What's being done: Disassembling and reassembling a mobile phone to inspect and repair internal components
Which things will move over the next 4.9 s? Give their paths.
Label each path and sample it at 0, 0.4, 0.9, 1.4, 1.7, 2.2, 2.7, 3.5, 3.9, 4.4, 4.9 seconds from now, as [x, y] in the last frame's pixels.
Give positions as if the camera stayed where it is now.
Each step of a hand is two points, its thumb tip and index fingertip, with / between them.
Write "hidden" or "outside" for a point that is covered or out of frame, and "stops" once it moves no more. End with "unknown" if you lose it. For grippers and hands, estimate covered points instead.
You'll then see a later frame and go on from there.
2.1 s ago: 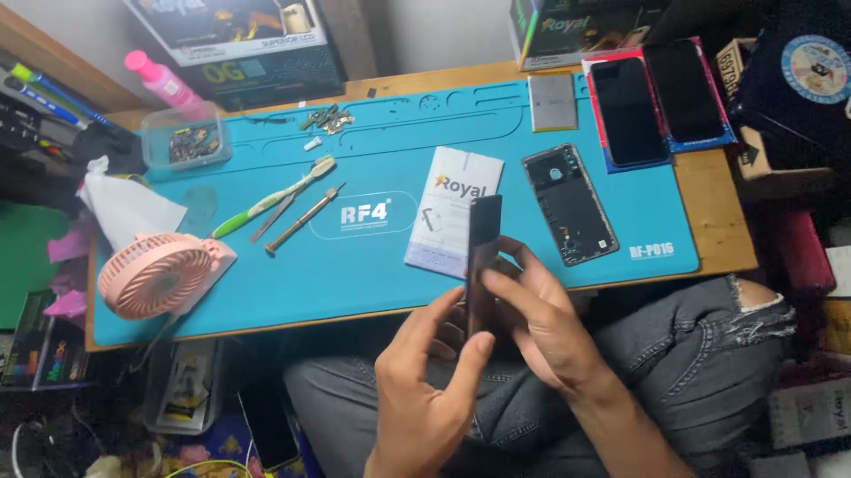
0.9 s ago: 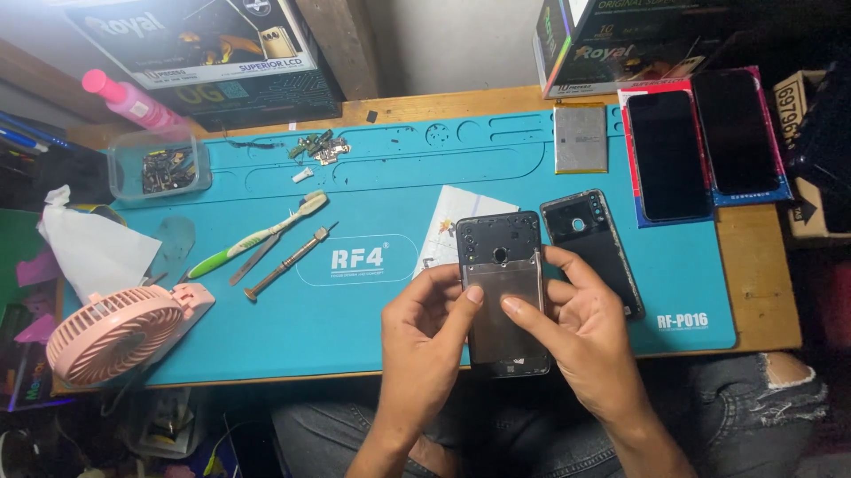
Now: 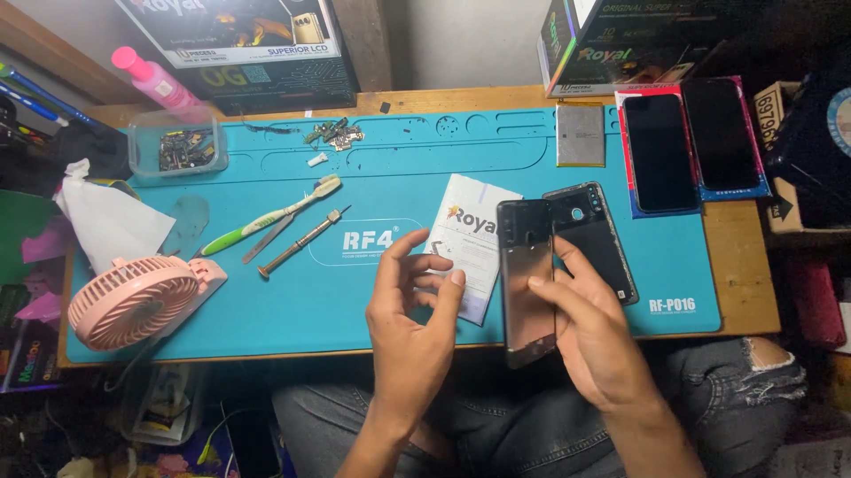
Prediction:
black smartphone body: [528, 281] [551, 286] [534, 288] [515, 296] [517, 295] [520, 292] [522, 291] [531, 296] [490, 308] [533, 277] [537, 285]
left hand: [455, 273]/[430, 234] [393, 290]/[390, 271] [376, 291]/[377, 278] [383, 281]/[379, 272] [382, 281]/[380, 274] [380, 282]/[378, 275] [381, 282]/[379, 274] [477, 257]/[479, 216] [484, 231]/[488, 225] [481, 235]/[481, 190] [478, 241]/[488, 237]
right hand: [535, 277]/[531, 233] [592, 252]/[514, 233] [572, 253]/[503, 244] [550, 271]/[481, 258] [551, 271]/[482, 259] [559, 272]/[493, 260] [561, 269]/[490, 262] [531, 296]/[491, 280] [521, 287]/[493, 283] [525, 255]/[506, 223] [523, 263]/[499, 226]

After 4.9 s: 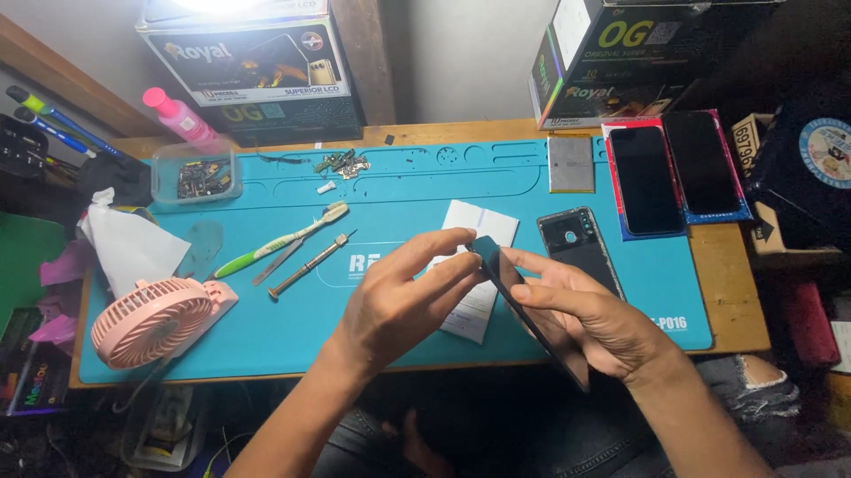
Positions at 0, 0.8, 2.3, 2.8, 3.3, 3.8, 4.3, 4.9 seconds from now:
black smartphone body: [531, 312] [530, 315] [525, 306] [521, 290] [542, 253] [534, 274] [542, 267] [541, 279]
left hand: [473, 270]/[483, 267] [471, 263]/[474, 266] [516, 328]/[493, 288] [563, 377]/[529, 348] [506, 342]/[514, 314] [509, 354]/[519, 343] [511, 355]/[527, 346] [516, 346]/[531, 328]
right hand: [516, 291]/[494, 255] [505, 295]/[483, 244] [515, 267]/[498, 236] [513, 259]/[510, 227] [517, 242]/[539, 197] [501, 261]/[527, 203] [523, 246]/[529, 221] [546, 229]/[524, 243]

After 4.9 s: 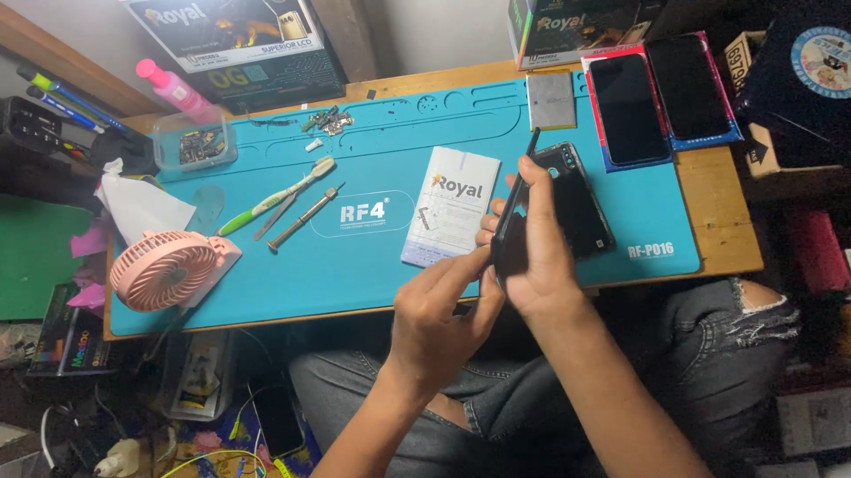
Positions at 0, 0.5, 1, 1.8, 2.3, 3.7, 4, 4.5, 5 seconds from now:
black smartphone body: [515, 206] [511, 206] [504, 206] [488, 225] [484, 237] [489, 212] [485, 209] [479, 223] [481, 224]
black and silver phone midframe: hidden [508, 204] [502, 205] [485, 222] [481, 233] [486, 212] [481, 209] [477, 223] [473, 220]
left hand: [490, 267]/[501, 248] [479, 265]/[482, 250] [474, 271]/[475, 256] [470, 290]/[468, 266] [460, 285]/[472, 268] [506, 303]/[478, 245] [465, 282]/[460, 244] [454, 284]/[458, 239] [445, 191]/[454, 148]
right hand: [517, 156]/[504, 179] [527, 154]/[491, 186] [528, 150]/[472, 191] [496, 176]/[450, 195] [489, 185]/[428, 209] [527, 162]/[439, 197] [483, 203]/[501, 151] [462, 260]/[501, 149] [449, 272]/[467, 144]

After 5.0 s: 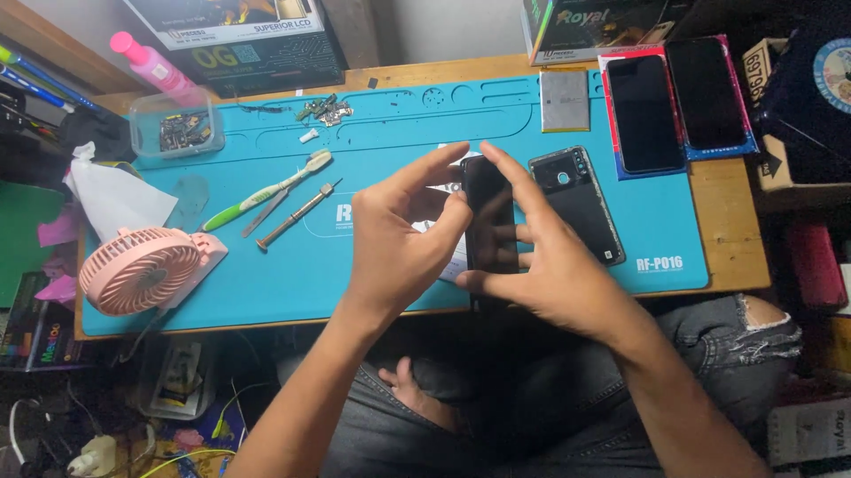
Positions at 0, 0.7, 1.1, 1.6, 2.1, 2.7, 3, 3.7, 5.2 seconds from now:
black smartphone body: [491, 234] [482, 223] [512, 205] [519, 207] [486, 234] [487, 234] [494, 230] [473, 242] [543, 222]
black and silver phone midframe: [484, 229] [478, 224] [509, 205] [515, 207] hidden hidden hidden hidden [511, 214]
left hand: [454, 197]/[466, 150] [461, 187]/[458, 150] [502, 268]/[491, 216] [495, 270]/[489, 232] [472, 194]/[475, 158] [458, 182]/[469, 175] [451, 194]/[469, 181] [432, 211]/[453, 201] [522, 284]/[499, 219]
right hand: [454, 283]/[478, 145] [461, 266]/[490, 130] [506, 237]/[538, 146] [505, 240]/[528, 156] [474, 272]/[500, 161] [462, 284]/[481, 176] [473, 283]/[503, 173] [477, 287]/[472, 193] [534, 246]/[528, 174]

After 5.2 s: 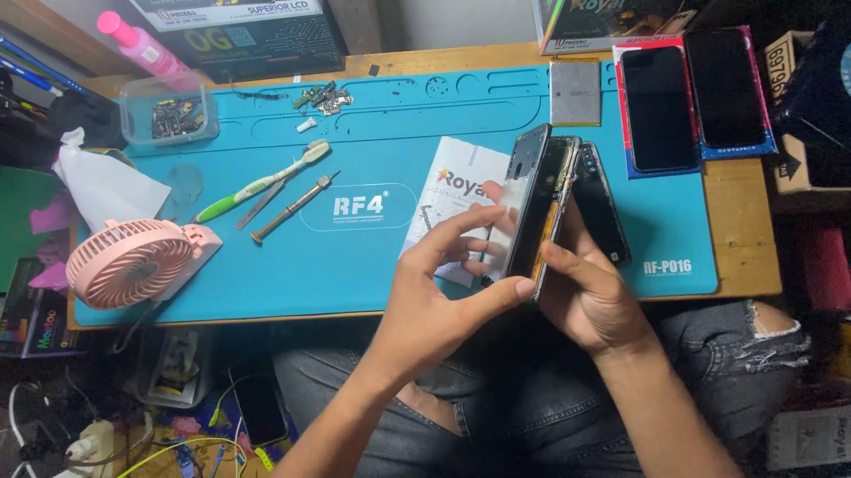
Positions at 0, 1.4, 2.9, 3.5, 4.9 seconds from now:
black smartphone body: [552, 219] [529, 248] [518, 251] [549, 265] [461, 229]
black and silver phone midframe: [519, 210] [429, 210] stops
tiny copper-colored strip: hidden hidden [478, 256] [525, 257] [453, 225]
left hand: [529, 284]/[506, 215] [463, 239]/[473, 231] [467, 254]/[465, 242] [455, 279]/[458, 266] [91, 240]/[100, 233]
right hand: [542, 245]/[538, 168] [532, 256]/[517, 200] [484, 254]/[487, 254] [541, 258]/[534, 261] [457, 222]/[460, 224]

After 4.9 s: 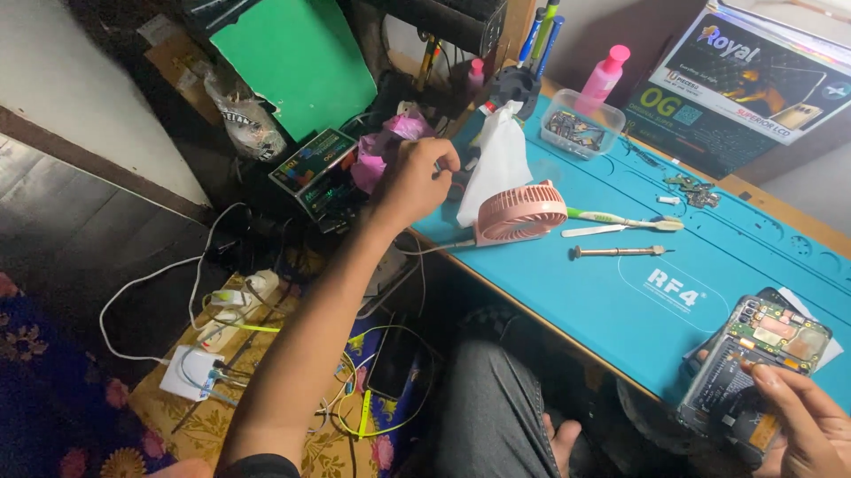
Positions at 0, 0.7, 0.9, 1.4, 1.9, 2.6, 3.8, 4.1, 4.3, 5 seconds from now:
black smartphone body: [751, 372] [753, 378] [767, 389] [786, 386] [775, 381] [775, 379] [776, 369] [792, 400] [813, 428] [824, 455]
small black-handled scissors: [439, 169] [419, 188] [388, 187] [649, 425] [750, 419] [759, 406] [699, 362] [634, 313] [647, 311] [725, 334]
tiny copper-colored strip: [743, 362] [740, 365] [742, 365] [749, 365] [736, 360] [735, 361] [735, 352] [751, 387] [775, 409] [826, 463]
left hand: [440, 171]/[453, 172] [407, 193]/[413, 193] [369, 196]/[356, 202] [629, 451]/[614, 448] [719, 458]/[681, 453] [724, 443]/[692, 443] [665, 387]/[647, 395] [594, 327]/[584, 321] [608, 317]/[594, 307] outside
right hand: [756, 365]/[748, 366] [756, 368]/[749, 373] [772, 388]/[768, 381] [768, 377]/[760, 372] [750, 368]/[741, 364] [750, 369]/[744, 366] [744, 359]/[742, 351] [763, 394]/[763, 388] [784, 422]/[788, 416] [786, 462]/[791, 459]

